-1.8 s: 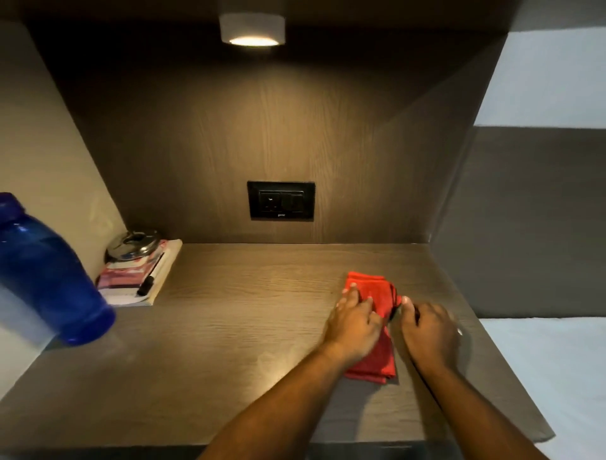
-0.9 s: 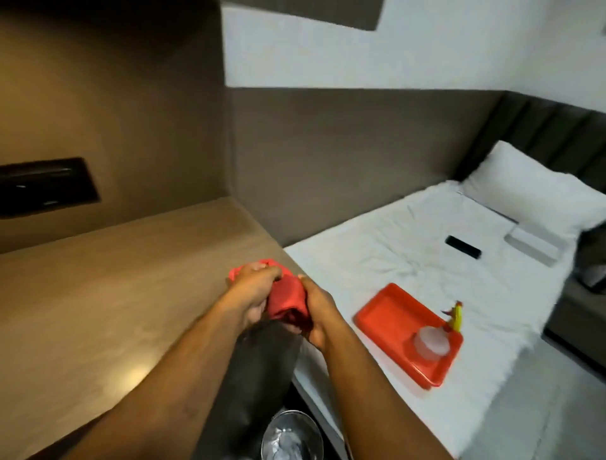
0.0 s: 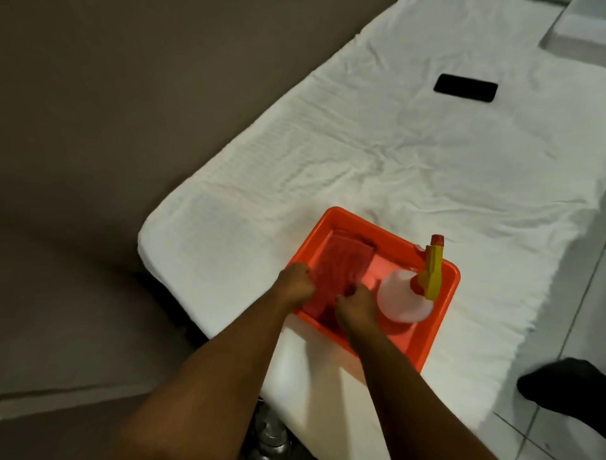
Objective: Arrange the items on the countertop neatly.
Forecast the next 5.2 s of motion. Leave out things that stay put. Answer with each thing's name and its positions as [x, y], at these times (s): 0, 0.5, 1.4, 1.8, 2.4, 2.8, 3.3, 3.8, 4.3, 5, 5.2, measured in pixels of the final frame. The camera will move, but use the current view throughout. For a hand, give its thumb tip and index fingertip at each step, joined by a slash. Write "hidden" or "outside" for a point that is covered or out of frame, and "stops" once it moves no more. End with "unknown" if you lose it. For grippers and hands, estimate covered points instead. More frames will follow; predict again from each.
left hand: [313, 285]/[311, 272] [287, 294]/[282, 275] unknown
right hand: [340, 292]/[342, 278] [323, 296]/[337, 281] unknown

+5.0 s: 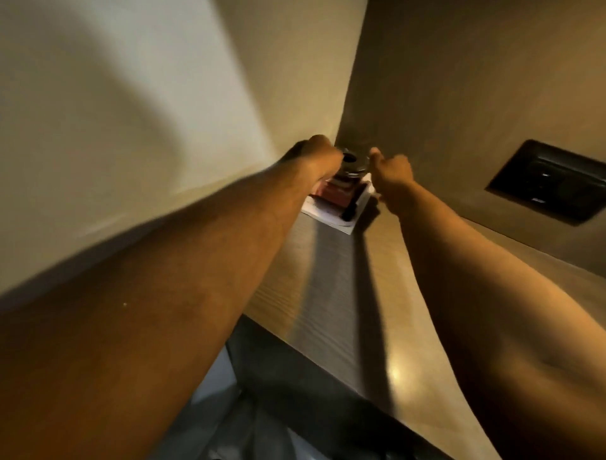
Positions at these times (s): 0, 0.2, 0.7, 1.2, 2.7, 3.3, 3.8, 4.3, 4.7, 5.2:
round steel ashtray: [352, 163] [348, 163] [407, 209] [413, 232] [418, 234] stops
pink wet wipes pack: [339, 190] [339, 190] [339, 190] [339, 190] [539, 279] [533, 295] [534, 292] [524, 290] stops
white marker with black cap: [355, 203] [355, 203] hidden hidden outside outside stops
white paperback book: [341, 206] [341, 206] [341, 206] [341, 206] [341, 206] [341, 206] [341, 206] [341, 191] [372, 185] [431, 338]
left hand: [338, 155]/[337, 157] [336, 148]/[337, 158] [396, 211]/[385, 208] [389, 226]/[393, 224] [532, 302]/[525, 232] [506, 307]/[524, 266] [485, 276]/[483, 220] [311, 209]/[301, 202] [319, 209]/[320, 189] [378, 371]/[378, 357]
right hand: [372, 147]/[372, 169] [362, 156]/[361, 169] [423, 211]/[419, 220] [431, 230]/[443, 237] outside [572, 322]/[581, 308] [524, 272]/[521, 267] [341, 216]/[345, 218] [380, 233]/[374, 234] [437, 388]/[443, 397]

